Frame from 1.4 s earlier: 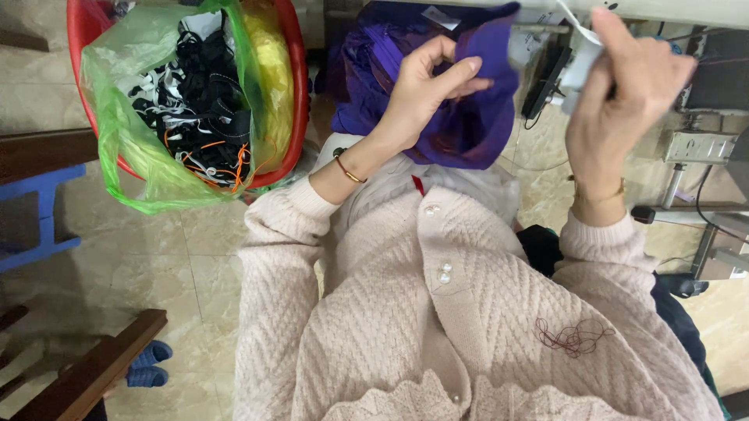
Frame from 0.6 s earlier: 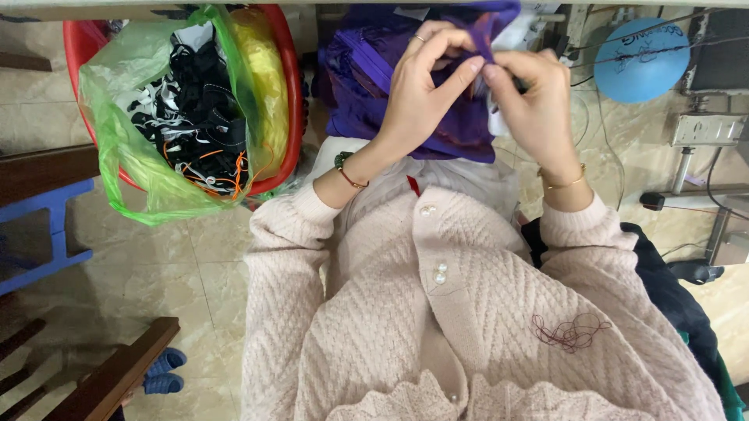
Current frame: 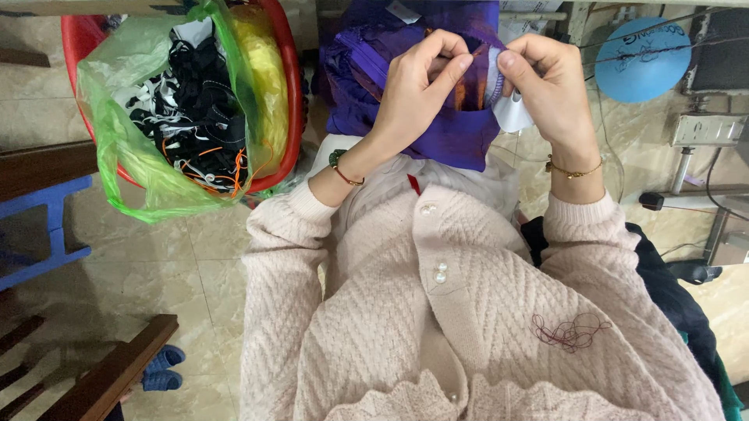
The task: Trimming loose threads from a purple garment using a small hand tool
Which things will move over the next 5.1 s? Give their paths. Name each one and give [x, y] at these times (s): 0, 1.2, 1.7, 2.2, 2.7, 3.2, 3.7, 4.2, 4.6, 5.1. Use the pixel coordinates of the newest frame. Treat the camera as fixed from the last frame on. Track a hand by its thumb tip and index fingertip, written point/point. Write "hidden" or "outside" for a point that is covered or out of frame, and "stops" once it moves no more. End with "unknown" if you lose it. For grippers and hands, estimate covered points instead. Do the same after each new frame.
white paper slip: [511, 105] [517, 79] [552, 69] [534, 31] [482, 61] [483, 78] [481, 77] [482, 78] [483, 82] [490, 72]
left hand: [469, 58]/[462, 64] [454, 58]/[444, 66] [428, 31]/[420, 39] [429, 30]/[426, 43] [463, 99]/[449, 49] [444, 46]/[439, 76] [450, 68]/[431, 79] [443, 59]/[438, 17] [421, 57]/[429, 54] [433, 45]/[451, 62]
right hand: [499, 51]/[502, 80] [502, 59]/[511, 78] [544, 45]/[543, 61] [473, 83]/[489, 53] [458, 56]/[465, 60] [466, 45]/[473, 63] [464, 41]/[473, 63] [463, 45]/[471, 65] [468, 41]/[473, 61] [473, 31]/[482, 51]

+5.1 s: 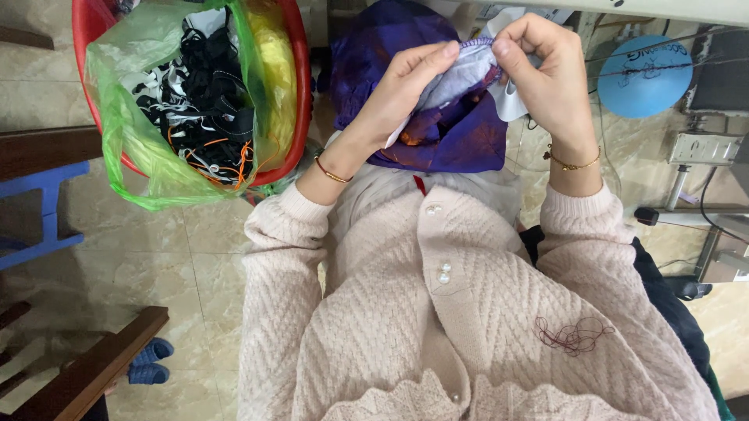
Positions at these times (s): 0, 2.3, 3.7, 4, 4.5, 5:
left hand: [455, 49]/[472, 66] [430, 28]/[430, 35] [457, 62]/[435, 38] [449, 58]/[442, 61] [439, 86]/[429, 84] [453, 73]/[466, 16]
right hand: [493, 38]/[501, 58] outside [471, 42]/[475, 50] [489, 40]/[473, 27] [488, 48]/[494, 55] [507, 33]/[509, 44]

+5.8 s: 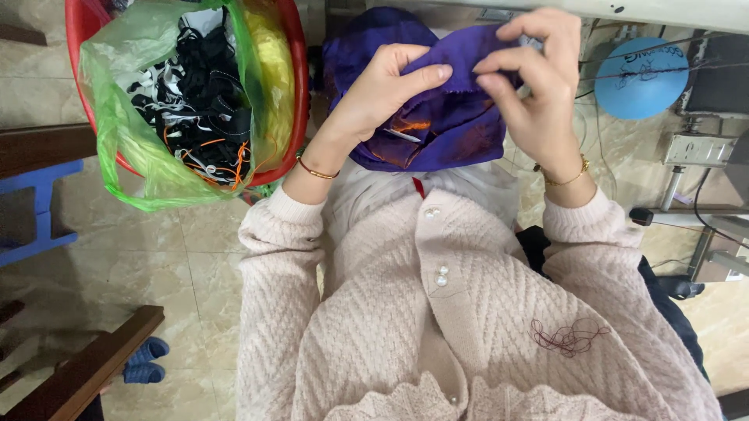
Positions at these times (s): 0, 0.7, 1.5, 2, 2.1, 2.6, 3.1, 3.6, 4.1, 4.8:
purple patterned garment: [421, 94] [421, 94] [419, 95] [418, 95] [416, 95] [407, 109] [422, 109] [442, 89] [423, 86] [424, 87]
left hand: [452, 70]/[438, 89] [458, 77]/[447, 92] [447, 68]/[435, 87] [441, 71]/[434, 77] [443, 72]/[451, 55] [439, 112]/[466, 98] [442, 84]/[457, 76] [381, 56]/[377, 38] [477, 77]/[480, 88] [464, 76]/[470, 73]
right hand: [479, 65]/[480, 66] [506, 62]/[505, 71] [489, 73]/[477, 44] [472, 66]/[481, 73] [472, 76]/[479, 84] [507, 110]/[504, 112] [504, 92]/[453, 78] [504, 86]/[512, 74] [519, 61]/[511, 84] [476, 55]/[488, 51]

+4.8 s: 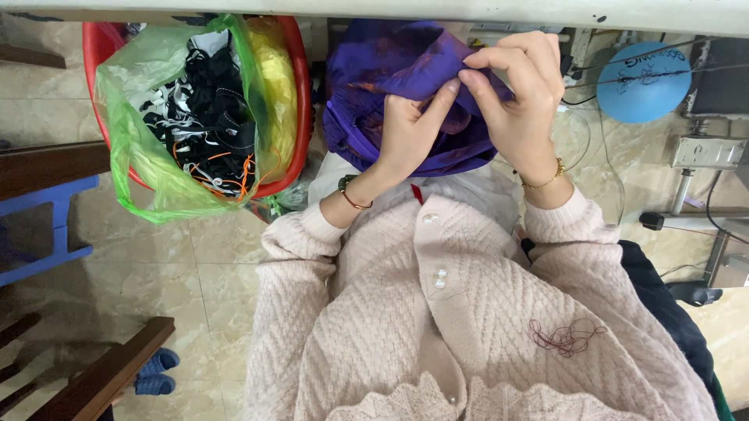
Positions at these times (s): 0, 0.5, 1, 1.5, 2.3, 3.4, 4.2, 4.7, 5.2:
purple patterned garment: [415, 96] [416, 94] [411, 97] [411, 97] [418, 92] [442, 93] [422, 95] stops
left hand: [454, 85]/[461, 81] [457, 87]/[418, 123] [459, 95]/[447, 118] [458, 94]/[451, 109] [455, 101]/[445, 111] [417, 73]/[420, 64] [401, 81]/[398, 44] [437, 101]/[455, 49] [446, 80]/[449, 70]
right hand: [463, 65]/[474, 61] [505, 44]/[507, 61] [498, 55]/[499, 69] [486, 61]/[486, 71] [538, 46]/[528, 41] [537, 60]/[536, 55] [504, 56]/[512, 44] [497, 51]/[509, 40] [485, 62]/[492, 51]

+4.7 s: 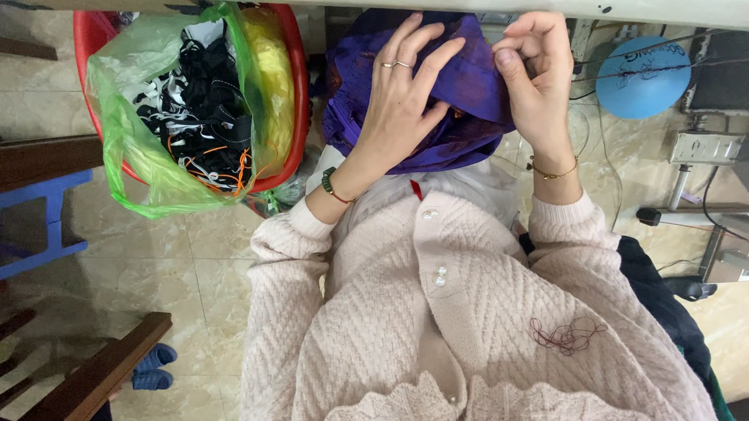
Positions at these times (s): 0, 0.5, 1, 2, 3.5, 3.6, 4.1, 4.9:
purple patterned garment: [424, 91] [419, 91] [415, 90] [375, 86] [391, 73] [392, 73] [413, 76] [406, 79]
left hand: [438, 96]/[458, 43] [449, 75]/[452, 64] [373, 45]/[381, 15] [315, 50]/[314, 24] [302, 54]/[296, 29] [302, 55]/[296, 30] [339, 71]/[331, 47] [439, 69]/[417, 100]
right hand: [501, 45]/[514, 34] [489, 57]/[497, 45] [443, 105]/[458, 38] [448, 126]/[454, 119] [508, 55]/[518, 62] [508, 56]/[518, 63] [508, 44]/[519, 52] [514, 52]/[500, 49]

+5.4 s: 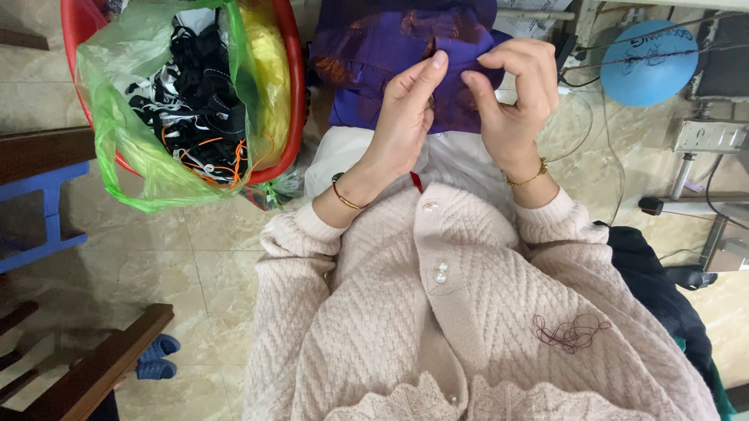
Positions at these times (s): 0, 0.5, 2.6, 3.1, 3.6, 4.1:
small metal thread snips: hidden hidden hidden [486, 50] [474, 60] [519, 40]
left hand: [444, 57]/[421, 91] [451, 63]/[456, 73] [415, 58]/[434, 39] [414, 54]/[431, 31] [418, 58]/[436, 44] [466, 130]/[466, 125]
right hand: [469, 63]/[485, 64] [524, 44]/[511, 55] outside [480, 70]/[511, 45] [470, 83]/[504, 60] [481, 60]/[444, 50]

